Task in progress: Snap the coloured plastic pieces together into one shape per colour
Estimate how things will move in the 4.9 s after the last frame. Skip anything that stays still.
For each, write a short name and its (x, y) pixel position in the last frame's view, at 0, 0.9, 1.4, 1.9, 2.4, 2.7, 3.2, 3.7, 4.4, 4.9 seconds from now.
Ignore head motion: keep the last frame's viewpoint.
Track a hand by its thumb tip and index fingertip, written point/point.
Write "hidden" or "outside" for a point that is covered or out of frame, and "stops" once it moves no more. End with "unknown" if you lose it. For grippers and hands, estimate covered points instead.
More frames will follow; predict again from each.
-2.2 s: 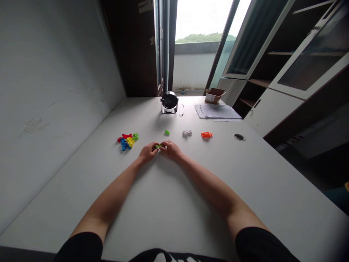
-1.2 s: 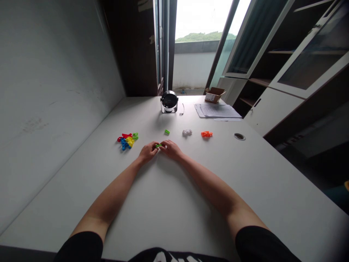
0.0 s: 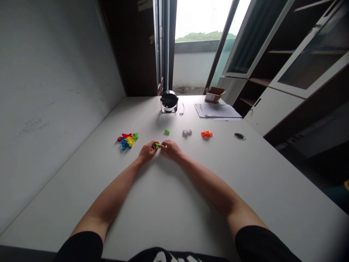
green plastic piece: (158, 146) (158, 146) (158, 145) (160, 145) (160, 144) (161, 143) (175, 136) (172, 134) stops
left hand: (158, 148)/(160, 145) (158, 147)/(157, 149) (159, 147)/(159, 149) (159, 146)/(159, 143) (158, 147)/(159, 143) (158, 147)/(159, 143) (157, 147)/(159, 147) (157, 147)/(159, 147) (157, 147)/(159, 147) (143, 141)/(143, 138)
right hand: (161, 146)/(162, 148) (161, 149)/(162, 147) (162, 149)/(163, 148) (164, 149)/(164, 148) (163, 144)/(165, 145) (162, 144)/(166, 145) (175, 137)/(176, 138) (174, 139)/(173, 136) (171, 140)/(170, 133) (171, 140)/(169, 136)

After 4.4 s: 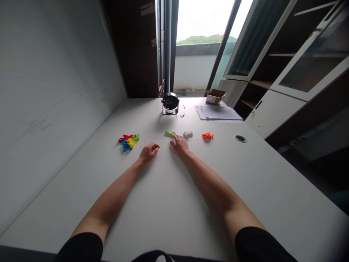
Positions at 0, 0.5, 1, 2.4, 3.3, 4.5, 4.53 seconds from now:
green plastic piece: (136, 139) (136, 139) (136, 138) (161, 150) (161, 147) stops
left hand: (158, 149)/(160, 149) (144, 142)/(145, 139) (146, 144)/(145, 141) (159, 151)/(159, 150) stops
right hand: (172, 142)/(171, 135) (172, 142)/(170, 138) (167, 146)/(164, 147) (164, 150)/(163, 149) (165, 148)/(163, 146) stops

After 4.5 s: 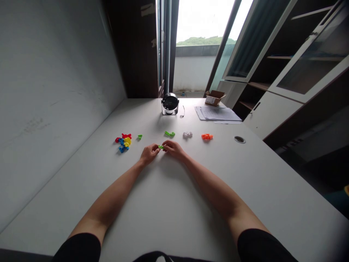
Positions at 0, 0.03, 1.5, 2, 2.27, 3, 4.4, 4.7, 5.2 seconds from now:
green plastic piece: (161, 147) (161, 146) (161, 147) (164, 144) (170, 142) (175, 140) (175, 135) stops
left hand: (160, 149)/(160, 150) (160, 149)/(160, 150) (161, 150)/(159, 153) (160, 150)/(160, 145) (160, 150)/(161, 147) (160, 151)/(162, 149) (159, 150)/(162, 150) (150, 144)/(152, 143) (149, 145)/(149, 140)
right hand: (163, 147)/(163, 146) (163, 147)/(162, 146) (164, 146)/(164, 151) (165, 145)/(168, 149) (171, 141)/(174, 145) (175, 139)/(177, 142) (174, 142)/(171, 142) stops

